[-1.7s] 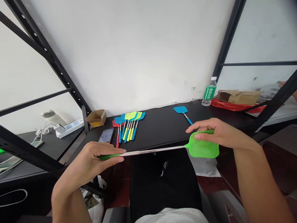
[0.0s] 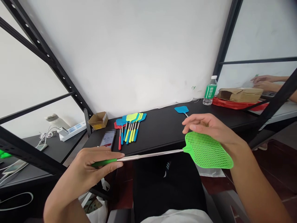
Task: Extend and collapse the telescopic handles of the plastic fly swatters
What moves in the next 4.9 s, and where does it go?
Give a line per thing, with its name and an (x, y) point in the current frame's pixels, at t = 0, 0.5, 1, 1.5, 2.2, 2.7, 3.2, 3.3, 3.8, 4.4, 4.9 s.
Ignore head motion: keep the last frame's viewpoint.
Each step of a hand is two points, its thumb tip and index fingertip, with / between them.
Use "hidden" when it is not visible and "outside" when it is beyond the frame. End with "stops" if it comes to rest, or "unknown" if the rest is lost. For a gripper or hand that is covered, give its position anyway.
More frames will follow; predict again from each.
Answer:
green telescopic fly swatter: (161, 153) (155, 134) (160, 140) (164, 143) (167, 144) (167, 144) (164, 144) (163, 143) (176, 133) (168, 129) (168, 131)
left hand: (120, 164)/(123, 158) (116, 151)/(110, 163) (117, 155)/(118, 157) (119, 156)/(121, 158) (120, 159)/(125, 158) unknown
right hand: (189, 127)/(182, 126) (215, 110)/(202, 111) (199, 131)/(190, 127) (200, 142)/(187, 132) (201, 143)/(189, 140) (199, 141)/(187, 140) (195, 141)/(189, 145) (192, 138)/(187, 142) (205, 129)/(197, 126) (206, 132)/(195, 128) (202, 133)/(195, 128)

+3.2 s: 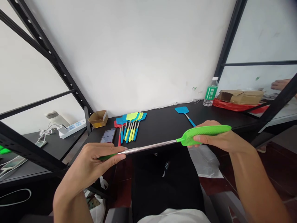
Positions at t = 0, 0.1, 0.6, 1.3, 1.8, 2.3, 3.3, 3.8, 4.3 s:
green telescopic fly swatter: (165, 143) (164, 142) (177, 133) (170, 129) (170, 131) (164, 133) (178, 134) (166, 136) (163, 137)
left hand: (122, 157)/(126, 154) (123, 157)/(127, 152) (108, 148)/(113, 146) (97, 125)/(96, 145) (101, 130)/(99, 148) (103, 136)/(106, 145) (113, 131)/(112, 156) (114, 136)/(112, 155) (117, 142)/(115, 148)
right hand: (196, 141)/(190, 145) (194, 138)/(188, 143) (207, 130)/(199, 127) (208, 133)/(197, 128) (204, 133)/(197, 128) unknown

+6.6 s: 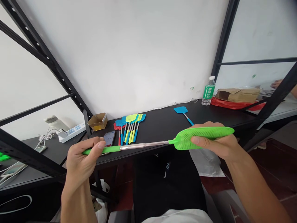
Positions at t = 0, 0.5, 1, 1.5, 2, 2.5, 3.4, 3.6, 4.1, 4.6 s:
green telescopic fly swatter: (159, 143) (151, 142) (152, 131) (160, 138) (155, 139) (153, 138) (138, 135) (141, 132) (153, 144) (160, 149)
right hand: (191, 140)/(181, 136) (188, 133)/(175, 126) (204, 112)/(201, 99) (187, 138)/(177, 131) (186, 139)/(175, 135) (182, 137)/(174, 133) (196, 128)/(184, 104) (190, 127)/(188, 102) (183, 153)/(169, 135) (188, 161)/(172, 149)

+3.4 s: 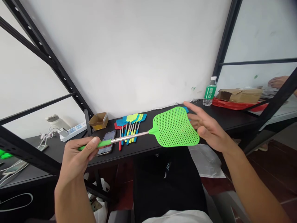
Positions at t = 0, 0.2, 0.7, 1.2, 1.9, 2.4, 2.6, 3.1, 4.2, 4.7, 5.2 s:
green telescopic fly swatter: (139, 134) (142, 131) (154, 144) (162, 148) (157, 146) (151, 149) (149, 146) (147, 147) (171, 138) (167, 119) (159, 126)
left hand: (98, 139)/(95, 154) (97, 136)/(100, 149) (111, 141)/(106, 157) (116, 151)/(114, 156) (117, 157)/(115, 154) (120, 159)/(119, 157) (122, 158)/(122, 155) unknown
right hand: (198, 128)/(186, 103) (192, 127)/(190, 102) (185, 153)/(170, 135) (190, 161)/(174, 149) (189, 145)/(176, 143) (183, 140)/(174, 148) (180, 134)/(169, 139) (175, 135)/(163, 139) (198, 115)/(188, 113) (190, 112)/(179, 111) (159, 136)/(161, 131)

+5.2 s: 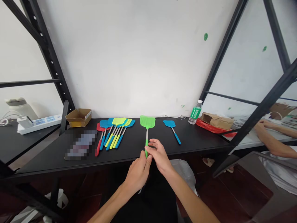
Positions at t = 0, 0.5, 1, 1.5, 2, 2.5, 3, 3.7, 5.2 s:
green telescopic fly swatter: (147, 136) (167, 128) (167, 130) (168, 129) (177, 128) stops
blue telescopic fly swatter: (124, 132) (124, 132) (124, 132) (124, 132) (124, 132) (124, 132) (128, 134) (144, 143) (144, 143)
left hand: (152, 154)/(150, 161) (152, 162)/(152, 160) (153, 167)/(154, 164) (151, 165)/(152, 166) (132, 148)/(132, 144) (130, 148)/(124, 141) (127, 148)/(130, 146) (133, 149)/(133, 148) (130, 148)/(130, 148)
right hand: (145, 146)/(148, 141) (169, 135)/(168, 133) (169, 138)/(171, 135) (169, 136)/(169, 131) (178, 134)/(179, 130) (163, 143)/(166, 136) (164, 142)/(167, 136) (163, 143)/(165, 139) (162, 142)/(163, 138)

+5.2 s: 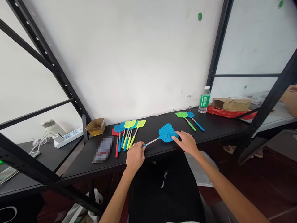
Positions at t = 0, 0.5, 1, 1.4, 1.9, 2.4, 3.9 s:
blue telescopic fly swatter: (156, 139) (159, 137) (169, 139) (170, 141) (169, 143) (167, 143) (152, 127)
left hand: (144, 146)/(144, 146) (146, 147)/(147, 144) (157, 148)/(157, 146) (161, 150)/(161, 151) (160, 150)/(160, 160) (158, 149)/(158, 161) (148, 125)/(148, 132)
right hand: (173, 136)/(174, 133) (167, 137)/(164, 137) (167, 135)/(171, 146) (168, 136)/(175, 142) (168, 136)/(174, 145) (168, 135)/(174, 143) (153, 122)/(156, 127)

